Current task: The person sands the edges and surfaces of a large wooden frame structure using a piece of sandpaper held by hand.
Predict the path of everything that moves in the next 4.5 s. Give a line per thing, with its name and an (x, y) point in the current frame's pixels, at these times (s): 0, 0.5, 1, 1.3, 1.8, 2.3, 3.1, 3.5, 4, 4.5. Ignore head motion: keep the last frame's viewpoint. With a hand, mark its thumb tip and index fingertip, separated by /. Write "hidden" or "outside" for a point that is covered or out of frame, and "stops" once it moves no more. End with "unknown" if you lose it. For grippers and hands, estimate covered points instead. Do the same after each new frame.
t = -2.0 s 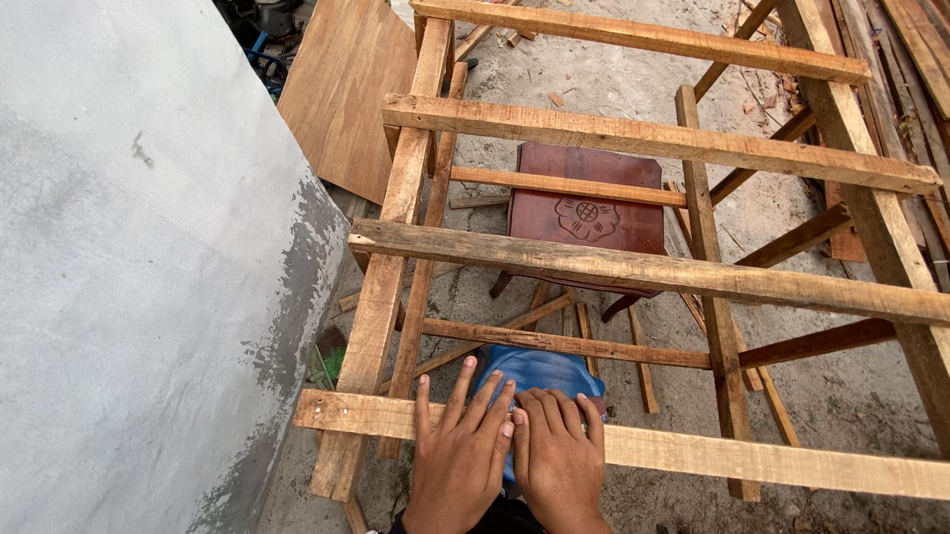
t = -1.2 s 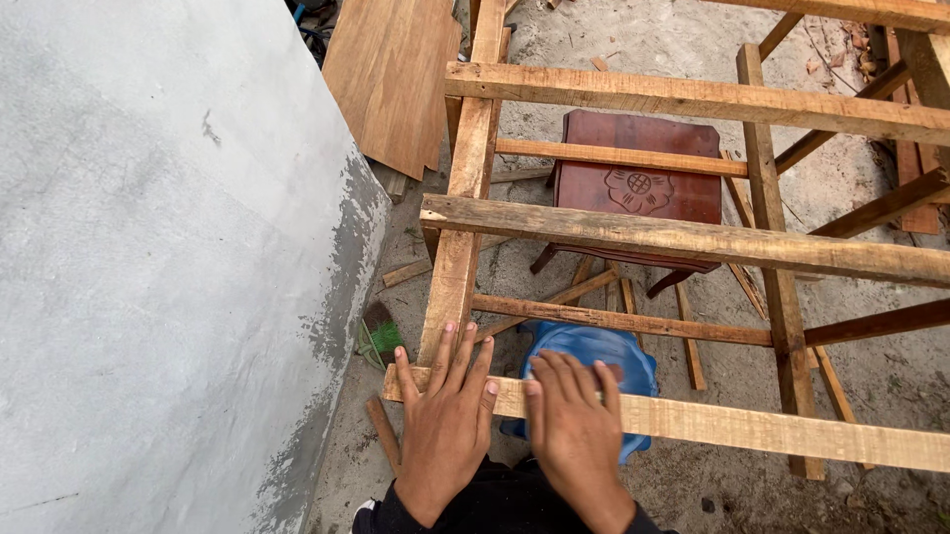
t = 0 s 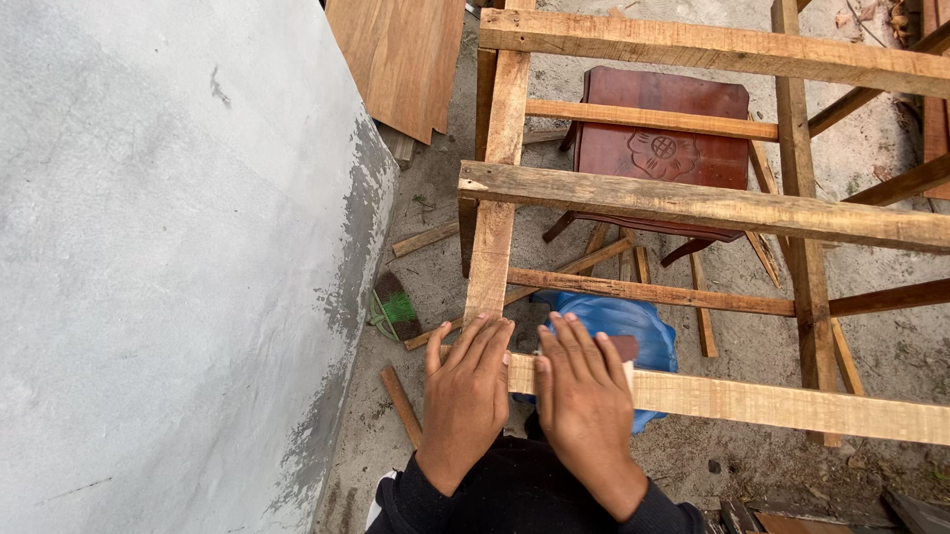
folded piece of sandpaper: (606, 360) (607, 346) (592, 344) (565, 341) (583, 323) (584, 319) (627, 394) (653, 414) (560, 372) (543, 359)
left hand: (504, 356)/(507, 326) (512, 350)/(532, 326) (488, 328)/(487, 297) (482, 328)/(490, 294) (488, 321)/(488, 279) (503, 330)/(498, 293) (550, 396)/(543, 352) (546, 412)/(543, 365) (474, 380)/(468, 333) (479, 373)/(464, 320)
right hand: (538, 358)/(546, 327) (543, 351)/(548, 320) (544, 341)/(546, 307) (514, 341)/(517, 304) (516, 317)/(524, 289) (515, 321)/(521, 291) (569, 390)/(569, 357) (581, 405)/(582, 374) (488, 377)/(496, 333) (479, 372)/(479, 332)

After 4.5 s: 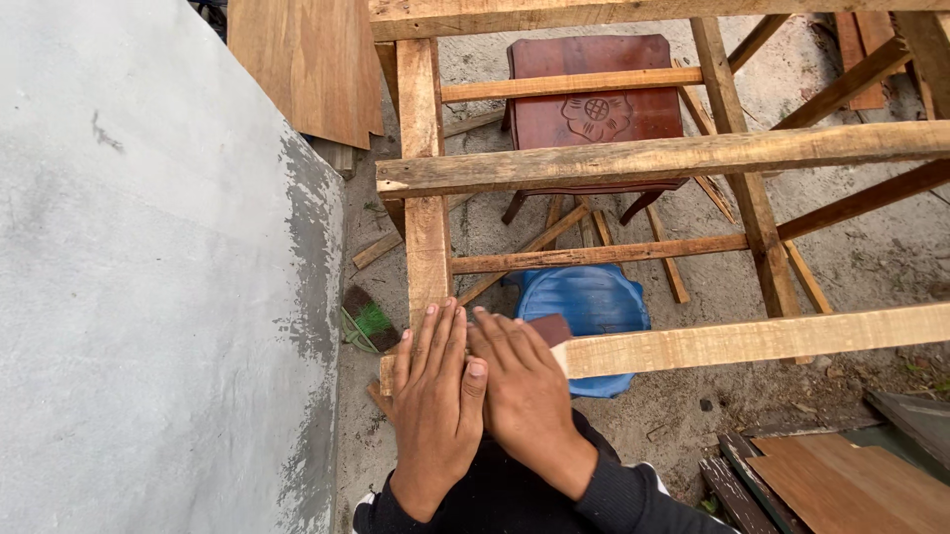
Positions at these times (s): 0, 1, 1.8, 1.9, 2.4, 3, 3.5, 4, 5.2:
folded piece of sandpaper: (540, 341) (546, 327) (632, 334) (625, 340) (621, 372) (660, 365) (657, 347) (655, 348) (812, 368)
left hand: (476, 361)/(459, 312) (475, 355)/(454, 308) (538, 343)/(525, 303) (533, 343)/(520, 306) (560, 365)/(544, 321) (573, 364)/(557, 324) (586, 360)/(579, 319) (582, 363)/(573, 314) (738, 371)/(706, 339)
right hand: (478, 360)/(475, 322) (492, 346)/(507, 311) (577, 342)/(583, 322) (579, 347)/(579, 325) (597, 360)/(598, 332) (613, 360)/(614, 337) (608, 342)/(609, 325) (625, 332)/(623, 319) (794, 350)/(775, 335)

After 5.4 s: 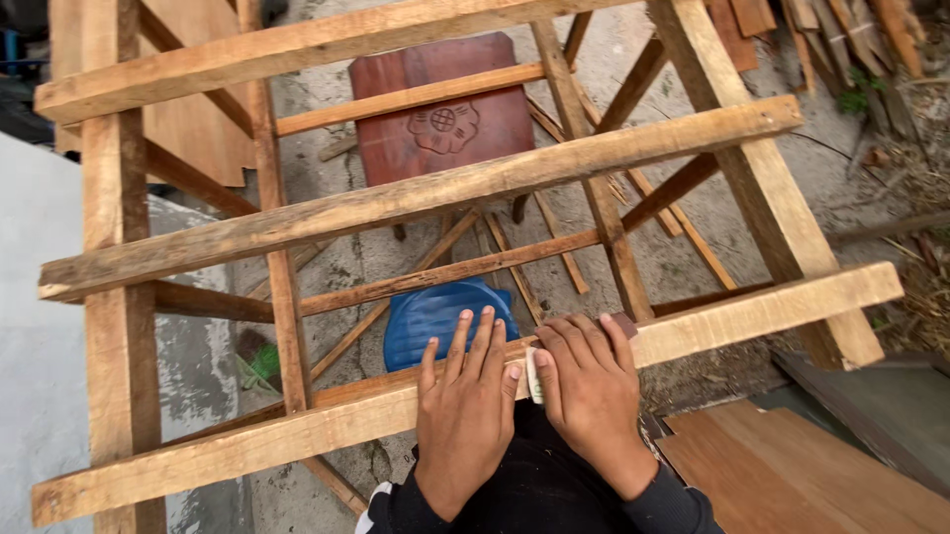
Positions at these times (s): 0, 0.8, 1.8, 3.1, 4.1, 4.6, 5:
folded piece of sandpaper: (579, 355) (731, 308) (815, 273) (778, 227) (747, 159) (743, 167) (744, 109)
left hand: (513, 370)/(498, 327) (690, 341)/(663, 294) (770, 333)/(743, 285) (849, 268)/(780, 249) (802, 178)/(747, 190) (798, 183)/(747, 194) (792, 179)/(747, 194)
right hand: (545, 355)/(547, 334) (693, 327)/(685, 289) (808, 269)/(805, 232) (782, 276)/(743, 260) (767, 204)/(727, 204) (759, 212)/(719, 207) (737, 149)/(711, 132)

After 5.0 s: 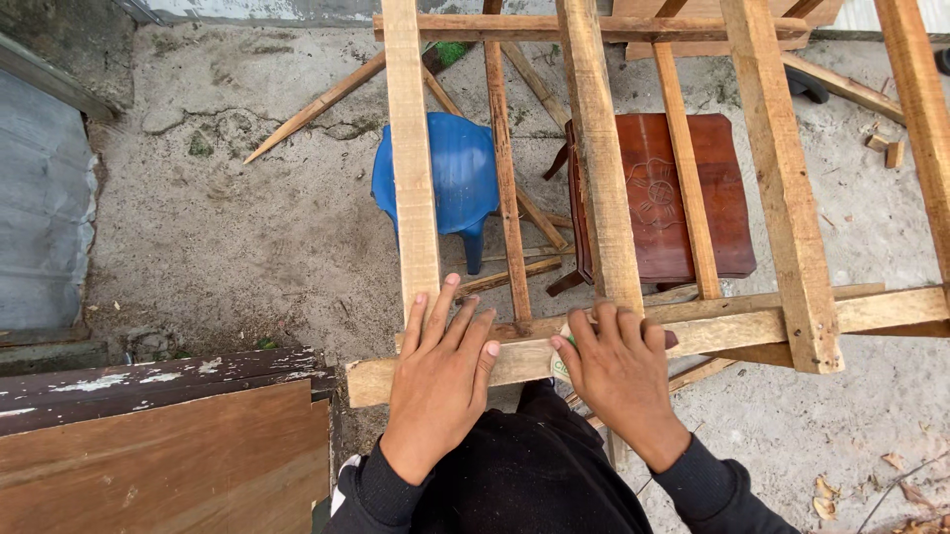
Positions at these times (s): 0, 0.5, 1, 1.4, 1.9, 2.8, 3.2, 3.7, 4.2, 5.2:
folded piece of sandpaper: (606, 352) (621, 354) (618, 357) (621, 351) (602, 353) (688, 335) (663, 336) (678, 326) (686, 332) (647, 336)
left hand: (494, 341)/(486, 311) (592, 342)/(562, 299) (594, 343)/(582, 316) (592, 349)/(578, 317) (595, 374)/(586, 336) (606, 367)/(605, 336) (624, 342)/(613, 293) (631, 323)/(621, 284) (639, 318)/(628, 281) (628, 320)/(621, 285)
right hand: (557, 341)/(581, 320) (599, 331)/(611, 271) (596, 338)/(581, 290) (637, 325)/(622, 300) (594, 351)/(583, 315) (657, 326)/(667, 284) (633, 332)/(634, 295) (649, 334)/(642, 290) (659, 351)/(661, 296) (625, 364)/(614, 315)

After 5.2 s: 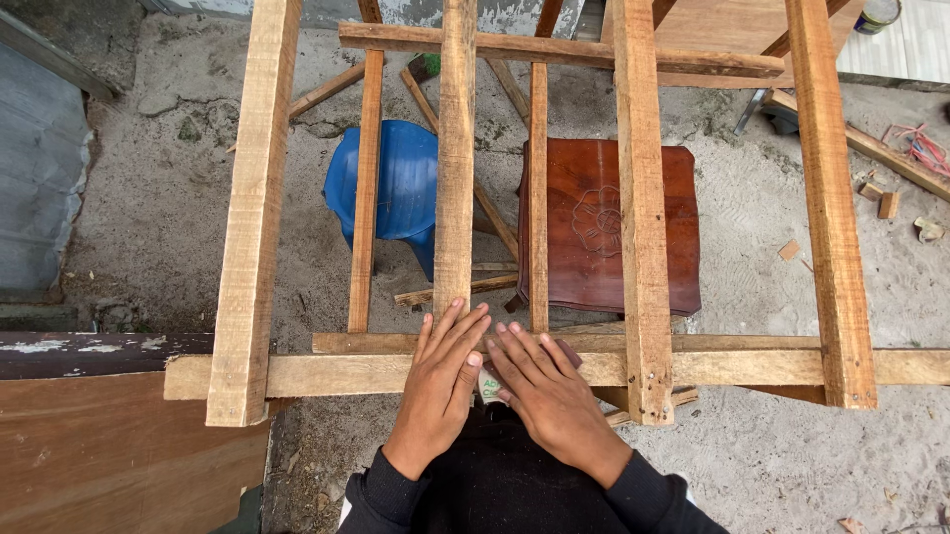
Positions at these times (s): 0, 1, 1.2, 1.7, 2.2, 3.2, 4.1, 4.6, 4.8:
folded piece of sandpaper: (525, 371) (609, 353) (604, 356) (599, 348) (612, 360) (664, 365) (678, 354) (651, 354) (648, 353)
left hand: (476, 353)/(489, 316) (519, 372)/(518, 335) (548, 390)/(545, 346) (590, 392)/(580, 328) (590, 391)/(590, 341) (600, 393)/(598, 340) (618, 372)/(605, 344) (609, 371)/(603, 338) (609, 367)/(601, 337)
right hand: (500, 398)/(494, 345) (584, 361)/(603, 312) (594, 358)/(606, 312) (604, 353)/(615, 318) (597, 361)/(605, 325) (655, 366)/(651, 329) (660, 372)/(660, 325) (625, 380)/(626, 328) (620, 387)/(627, 328)

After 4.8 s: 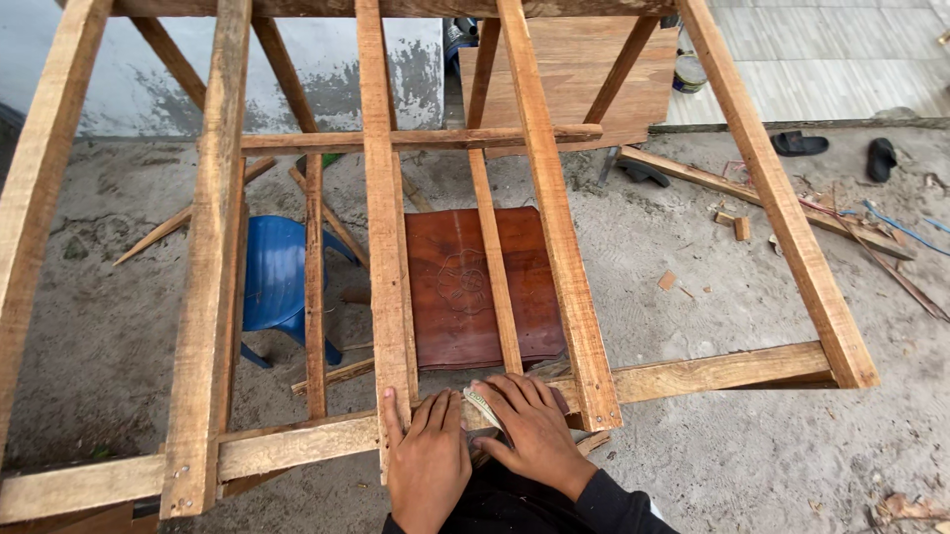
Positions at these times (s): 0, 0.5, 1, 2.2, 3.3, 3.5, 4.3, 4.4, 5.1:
folded piece of sandpaper: (502, 405) (495, 424) (491, 431) (494, 425) (490, 431) (487, 436) (581, 419) (597, 405) (609, 393)
left hand: (458, 425)/(451, 394) (454, 429)/(454, 393) (466, 436)/(459, 415) (469, 436)/(457, 413) (456, 446)/(451, 389) (445, 451)/(445, 385) (533, 436)/(529, 396) (543, 431)/(538, 387) (590, 410)/(582, 371)
right hand: (478, 443)/(480, 383) (485, 457)/(488, 425) (497, 439)/(475, 411) (480, 440)/(465, 402) (466, 430)/(475, 391) (464, 442)/(470, 400) (556, 417)/(567, 372) (586, 400)/(604, 358) (597, 386)/(601, 358)

